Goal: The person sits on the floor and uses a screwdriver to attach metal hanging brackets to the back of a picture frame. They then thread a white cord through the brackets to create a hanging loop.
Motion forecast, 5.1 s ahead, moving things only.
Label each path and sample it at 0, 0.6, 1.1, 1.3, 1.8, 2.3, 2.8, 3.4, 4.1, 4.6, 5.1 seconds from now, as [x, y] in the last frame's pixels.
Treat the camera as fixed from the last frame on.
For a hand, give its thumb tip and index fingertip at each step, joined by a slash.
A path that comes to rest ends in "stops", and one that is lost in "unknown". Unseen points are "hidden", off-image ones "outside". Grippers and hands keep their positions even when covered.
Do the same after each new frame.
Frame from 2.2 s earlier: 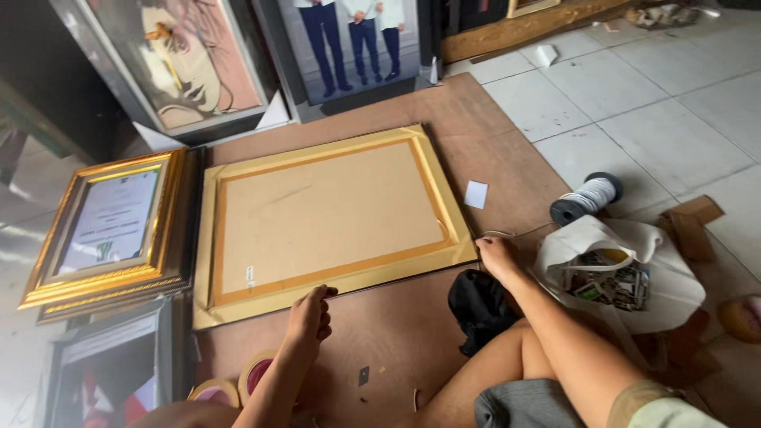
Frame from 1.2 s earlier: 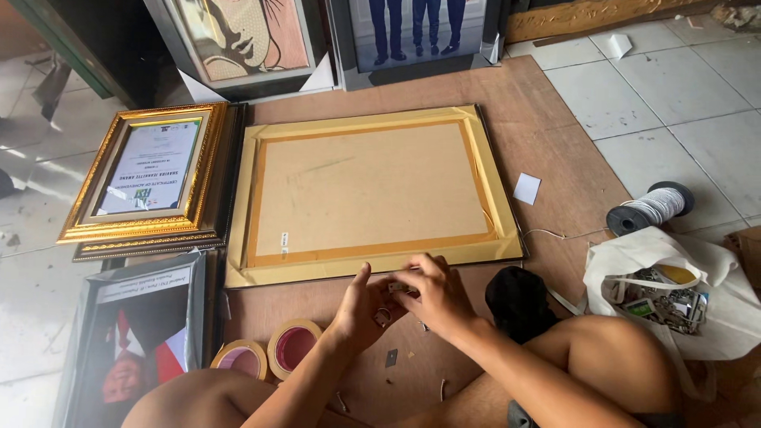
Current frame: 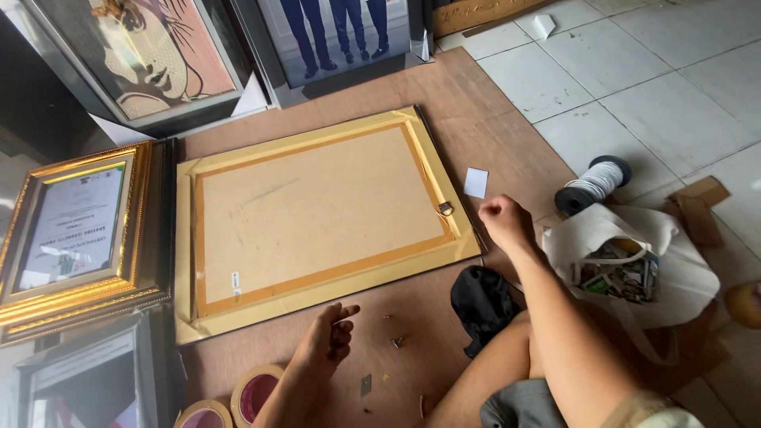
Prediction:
red-collared screwdriver: hidden hidden hidden hidden hidden hidden hidden hidden [463, 183] [478, 218] [507, 192]
left hand: [339, 305]/[357, 308] [343, 306]/[356, 308] [351, 306]/[363, 316] [334, 302]/[347, 308] [276, 290]/[288, 287] [294, 285]/[308, 286] [382, 306]/[388, 309] [368, 326]/[374, 331] [355, 313]/[354, 310] [378, 313]/[377, 316] [459, 219]/[454, 210]
right hand: [481, 213]/[481, 211] [640, 310]/[629, 320] outside outside/[730, 347] [421, 268]/[430, 257] [327, 357]/[341, 362] [449, 378]/[475, 367] [380, 409]/[389, 402] [489, 209]/[476, 209] [482, 233]/[482, 234] [497, 202]/[496, 212]

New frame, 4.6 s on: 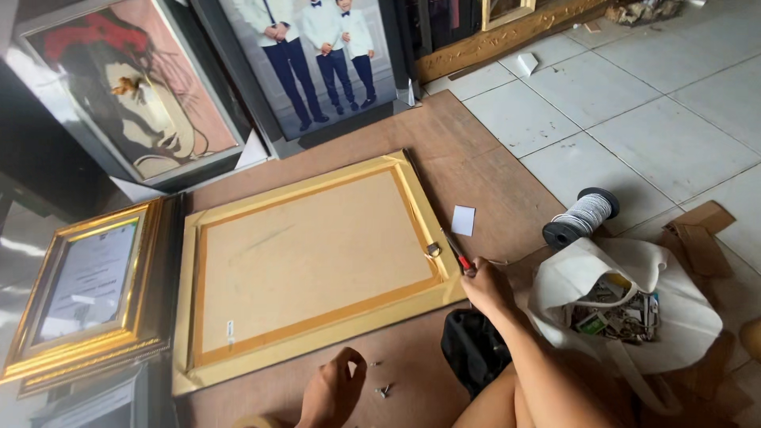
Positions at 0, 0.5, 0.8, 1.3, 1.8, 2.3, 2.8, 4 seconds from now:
red-collared screwdriver: [464, 262] [490, 235] [475, 232] [458, 241] [479, 239] [477, 252] [437, 272] [495, 235]
metal D-ring hanging bracket: [433, 250] [439, 260] [448, 250] stops
small metal screw: hidden hidden hidden hidden hidden hidden [391, 254] [471, 249]
left hand: [360, 366]/[360, 370] [443, 264]/[439, 254] [454, 253]/[449, 245] [404, 298]/[401, 301] [383, 367]/[385, 363] [414, 355]/[405, 362] [396, 257]/[394, 257] [470, 250]/[472, 247]
right hand: [468, 277]/[469, 277] [480, 246]/[481, 255] [471, 241]/[472, 247] [456, 250]/[460, 245] [466, 244]/[473, 258] [463, 271]/[465, 266] [460, 285]/[452, 274] [509, 235]/[501, 229]

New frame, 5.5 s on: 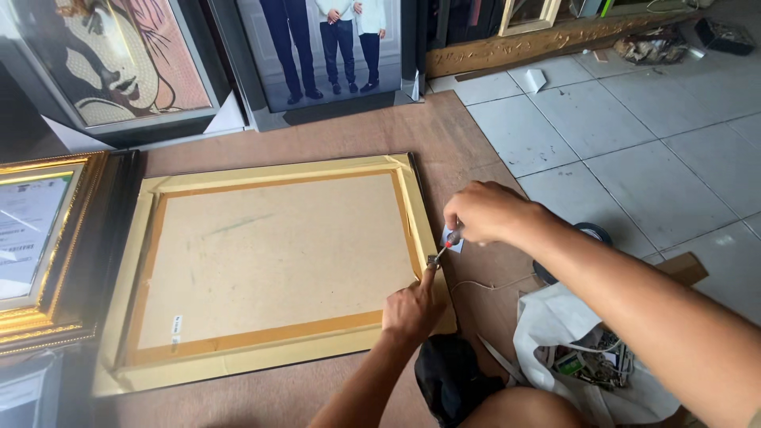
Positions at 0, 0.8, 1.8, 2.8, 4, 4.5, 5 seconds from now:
right hand: [462, 228]/[460, 235] [439, 223]/[442, 224] [447, 231]/[461, 236] [464, 244]/[456, 245] [449, 244]/[446, 246] [449, 234]/[465, 246] [449, 233]/[460, 243]

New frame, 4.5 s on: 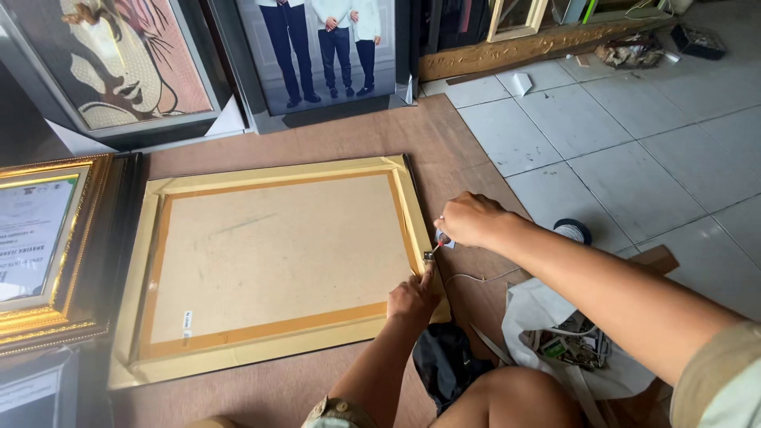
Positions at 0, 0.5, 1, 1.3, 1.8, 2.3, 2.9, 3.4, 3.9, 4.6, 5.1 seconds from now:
right hand: [440, 227]/[455, 237] [440, 225]/[450, 234] [461, 228]/[444, 231] [430, 234]/[430, 218] [456, 222]/[451, 231] [453, 235]/[442, 243] [442, 224]/[445, 227] [455, 244]/[428, 221] [444, 237]/[439, 216] [442, 216]/[449, 226] [440, 218]/[457, 232]

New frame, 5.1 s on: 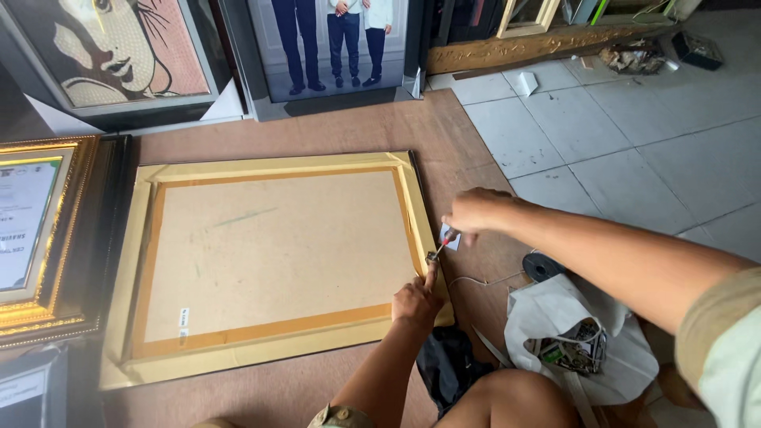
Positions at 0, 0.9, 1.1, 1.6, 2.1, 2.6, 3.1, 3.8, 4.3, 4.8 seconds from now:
red-collared screwdriver: [446, 241] [446, 246] [447, 246] [450, 251] [447, 247] [479, 230] [440, 322] [365, 382] [374, 365] [400, 344]
left hand: [443, 297]/[435, 262] [446, 300]/[438, 264] [447, 299]/[436, 263] [445, 299]/[435, 263] [446, 295]/[438, 262] [404, 265]/[425, 261] [395, 281]/[460, 283] [276, 357]/[285, 376] [351, 377]/[358, 381] [348, 297]/[359, 294]
right hand: [448, 225]/[465, 240] [445, 241]/[446, 239] [471, 229]/[460, 238] [474, 244]/[464, 251] [472, 244]/[454, 251] [493, 243]/[489, 243] [428, 337]/[432, 312] [366, 394]/[369, 393] [368, 385]/[375, 379] [410, 371]/[408, 339]

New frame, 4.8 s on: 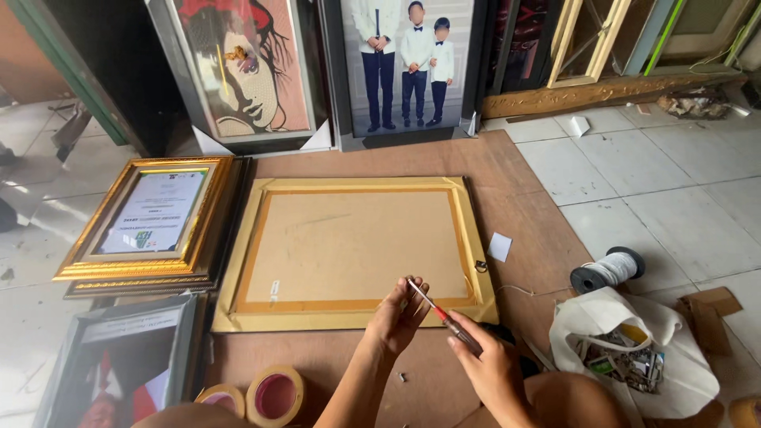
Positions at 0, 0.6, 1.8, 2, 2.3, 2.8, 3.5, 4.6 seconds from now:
red-collared screwdriver: [445, 317] [512, 281] [486, 245] [485, 243] [489, 244] [482, 242] [481, 241] [483, 250]
small metal screw: [410, 281] [481, 261] [479, 255] [478, 253] [480, 253] [475, 254] [474, 252] [475, 258]
left hand: [403, 281]/[412, 281] [476, 254]/[479, 258] [483, 273]/[484, 270] [483, 280]/[484, 282] [393, 346]/[397, 360] [363, 328]/[366, 305] [355, 339]/[370, 308] [358, 335]/[372, 308]
right hand: [452, 340]/[451, 314] [525, 303]/[524, 280] [492, 240]/[487, 241] [482, 227]/[499, 233] [495, 238]/[498, 241] [480, 222]/[499, 232] [483, 229]/[504, 244] [498, 242]/[487, 246]

